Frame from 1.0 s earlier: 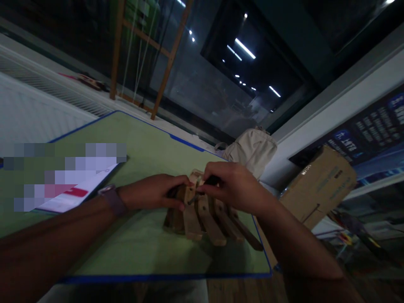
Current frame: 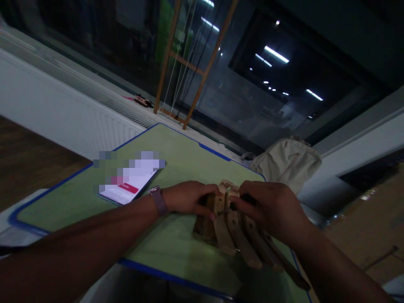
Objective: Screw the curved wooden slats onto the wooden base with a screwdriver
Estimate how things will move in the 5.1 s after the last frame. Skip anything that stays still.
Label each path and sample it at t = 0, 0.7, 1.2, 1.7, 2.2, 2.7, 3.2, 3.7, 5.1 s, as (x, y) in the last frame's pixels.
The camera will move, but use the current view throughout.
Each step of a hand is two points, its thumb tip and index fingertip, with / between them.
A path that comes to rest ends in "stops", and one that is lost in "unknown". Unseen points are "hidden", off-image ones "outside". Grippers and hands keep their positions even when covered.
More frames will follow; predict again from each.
small black-handled screwdriver: (246, 199) (240, 207) (239, 207) (236, 209) (235, 203) (243, 195) (248, 196) (251, 200) (248, 194)
right hand: (233, 201)/(241, 204) (240, 212)/(228, 207) (236, 212)/(228, 205) (234, 220)/(227, 210) (233, 212)/(229, 206) (228, 202)/(234, 199) (233, 198)/(240, 199) (237, 203)/(241, 202) (232, 194)/(242, 197)

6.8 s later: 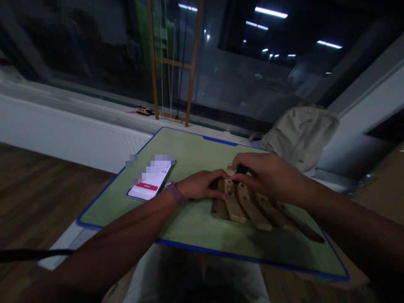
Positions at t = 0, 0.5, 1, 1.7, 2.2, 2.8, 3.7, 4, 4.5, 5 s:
small black-handled screwdriver: (241, 169) (243, 170) (244, 172) (245, 186) (241, 184) (247, 168) (245, 174) (240, 188) (237, 186) (236, 184)
right hand: (233, 177)/(234, 175) (232, 179)/(235, 174) (232, 177)/(237, 175) (241, 193)/(232, 189) (241, 192)/(234, 191) (235, 175)/(242, 174) (234, 181)/(238, 183) (236, 193)/(231, 192) (234, 187)/(230, 189) (231, 185)/(229, 188)

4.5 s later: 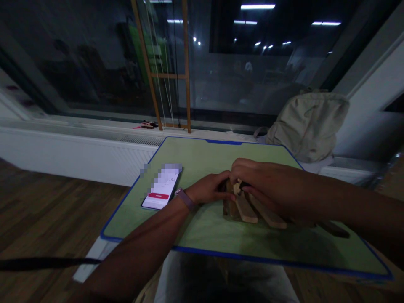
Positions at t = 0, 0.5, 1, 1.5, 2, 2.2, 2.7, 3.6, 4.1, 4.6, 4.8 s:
small black-handled screwdriver: (244, 185) (243, 183) (252, 177) (250, 169) (259, 166) (253, 184) (246, 184) (252, 182) (248, 186) (247, 183) (258, 168)
right hand: (241, 187)/(237, 189) (237, 185)/(237, 188) (241, 185)/(241, 183) (238, 176)/(245, 174) (242, 173)/(255, 172) (251, 192)/(240, 184) (249, 189)/(237, 186) (253, 191)/(245, 187) (248, 191)/(238, 191) (245, 185)/(244, 188) (244, 176)/(254, 174)

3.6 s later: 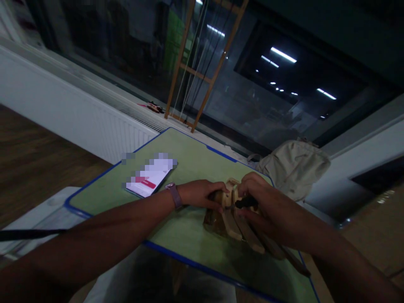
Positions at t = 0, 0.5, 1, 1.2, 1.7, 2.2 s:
small black-handled screwdriver: (247, 202) (242, 204) (242, 201) (253, 191) (258, 199) (255, 197)
right hand: (244, 210)/(239, 204) (241, 209)/(231, 206) (240, 202)/(237, 205) (239, 194)/(247, 195) (245, 200)/(248, 201) (243, 203)/(244, 198)

